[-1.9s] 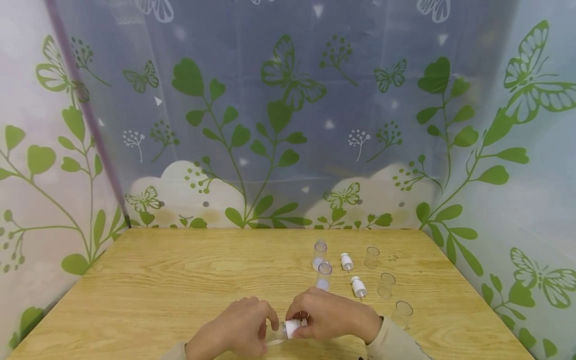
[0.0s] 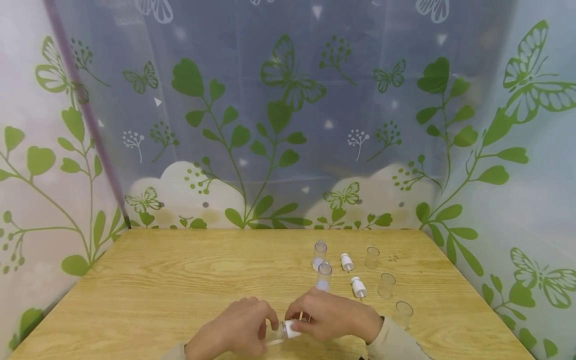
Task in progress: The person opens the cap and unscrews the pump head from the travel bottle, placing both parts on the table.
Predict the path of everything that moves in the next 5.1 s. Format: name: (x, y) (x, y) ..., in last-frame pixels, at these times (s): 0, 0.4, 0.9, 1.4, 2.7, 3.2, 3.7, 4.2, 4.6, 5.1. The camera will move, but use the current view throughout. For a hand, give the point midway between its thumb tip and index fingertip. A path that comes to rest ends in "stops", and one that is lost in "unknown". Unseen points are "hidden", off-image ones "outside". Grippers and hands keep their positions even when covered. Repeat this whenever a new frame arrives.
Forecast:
white pump head: (293, 328) (293, 327) (294, 328) (294, 327) (294, 327) (294, 328) (295, 327) (299, 324) (306, 314) (314, 308)
right hand: (288, 319) (289, 323) (290, 324) (287, 318) (289, 323) (287, 320) (290, 324) (293, 321) (298, 312) (308, 306)

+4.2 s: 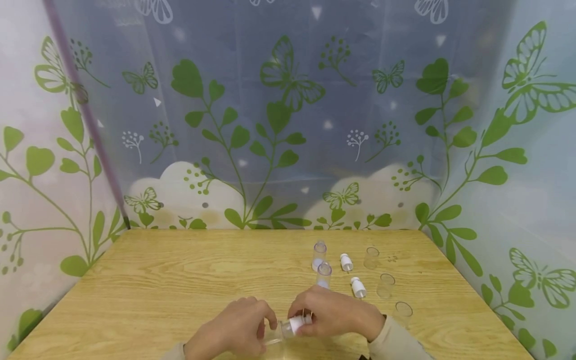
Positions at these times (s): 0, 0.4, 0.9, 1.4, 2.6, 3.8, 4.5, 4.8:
white pump head: (299, 324) (305, 315) (314, 309) (335, 299) (363, 305) (370, 315) stops
clear travel bottle: (272, 335) (271, 333) (272, 331) (275, 323) (280, 327) (283, 330) stops
left hand: (268, 331) (267, 330) (269, 328) (277, 322) (278, 327) (282, 329) stops
right hand: (293, 321) (298, 312) (307, 306) (327, 296) (354, 300) (361, 300) stops

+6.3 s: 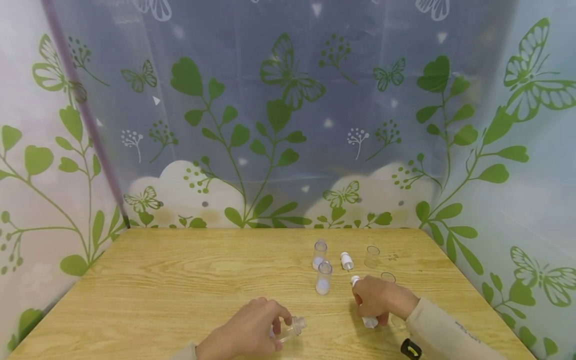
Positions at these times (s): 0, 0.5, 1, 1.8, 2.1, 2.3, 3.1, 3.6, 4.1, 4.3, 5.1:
clear travel bottle: (287, 328) (287, 328) (288, 328) (292, 324) (305, 315) (314, 305) (328, 302) (334, 303) (337, 305) stops
left hand: (286, 329) (286, 329) (286, 329) (291, 325) (304, 317) (313, 311) (331, 302) (335, 302) (339, 305) stops

